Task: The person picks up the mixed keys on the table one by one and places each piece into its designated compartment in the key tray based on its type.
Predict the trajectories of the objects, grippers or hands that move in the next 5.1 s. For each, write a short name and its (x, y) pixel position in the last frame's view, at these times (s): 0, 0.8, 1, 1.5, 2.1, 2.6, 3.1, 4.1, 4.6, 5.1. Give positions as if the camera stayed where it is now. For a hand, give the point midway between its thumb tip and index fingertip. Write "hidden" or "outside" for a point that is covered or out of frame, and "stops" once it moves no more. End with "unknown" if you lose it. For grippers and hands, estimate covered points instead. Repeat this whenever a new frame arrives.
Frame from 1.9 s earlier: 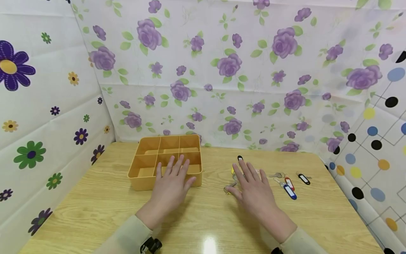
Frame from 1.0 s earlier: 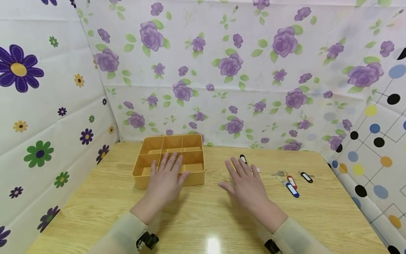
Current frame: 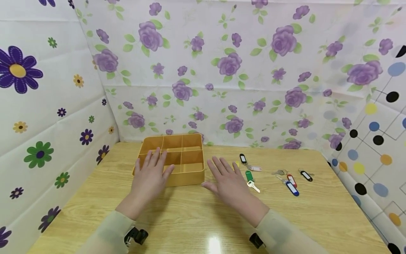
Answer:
orange six-compartment tray: (171, 158) (171, 158) (171, 158) (171, 158) (171, 159) (171, 159) (176, 160) (189, 160) (195, 160) (199, 160)
left hand: (169, 158) (156, 157) (153, 157) (147, 160) stops
right hand: (203, 171) (191, 173) unknown

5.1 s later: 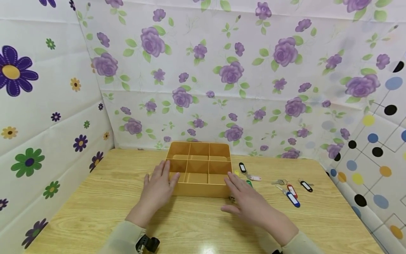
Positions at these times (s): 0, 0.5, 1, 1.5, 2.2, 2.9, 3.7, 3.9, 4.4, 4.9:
right hand: (220, 190) (222, 191) (220, 190) (223, 184) (239, 174) (248, 181) (249, 189) stops

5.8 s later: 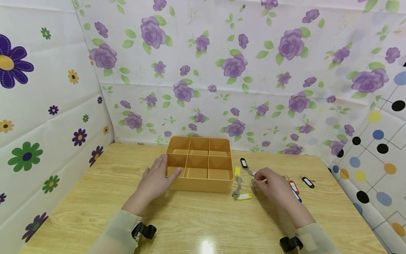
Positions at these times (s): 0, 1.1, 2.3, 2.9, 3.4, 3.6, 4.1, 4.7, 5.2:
key with green tag: (253, 184) (254, 181) (250, 183) (250, 174) (248, 167) (246, 165) (240, 161) (233, 159) (227, 161)
right hand: (251, 180) (256, 177) (250, 185) (250, 176) (248, 166) (246, 164) (241, 160) (234, 158) (229, 161)

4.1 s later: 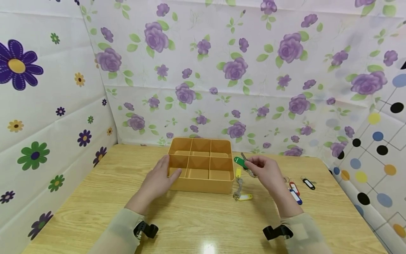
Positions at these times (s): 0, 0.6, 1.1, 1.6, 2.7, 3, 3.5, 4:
key with green tag: (241, 162) (233, 160) (228, 162) (224, 166) (219, 177) stops
right hand: (242, 161) (235, 159) (229, 161) (225, 165) (236, 164) (240, 168) (242, 173) (241, 180)

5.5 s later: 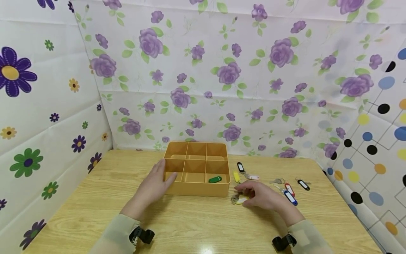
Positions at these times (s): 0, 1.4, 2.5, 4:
key with yellow tag: (240, 200) (239, 197) (242, 190) (235, 155)
right hand: (235, 194) (239, 195) (243, 190) (234, 158)

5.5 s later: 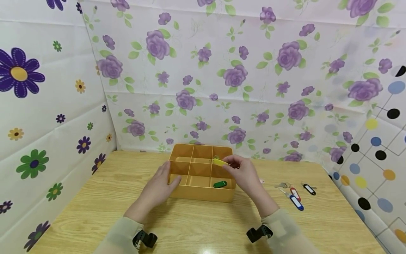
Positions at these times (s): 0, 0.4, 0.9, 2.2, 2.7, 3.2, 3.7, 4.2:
key with yellow tag: (219, 162) (212, 166) (205, 170) (201, 183) stops
right hand: (220, 163) (213, 167) (206, 172) (209, 168) (225, 171) (238, 171) (243, 173) (246, 175)

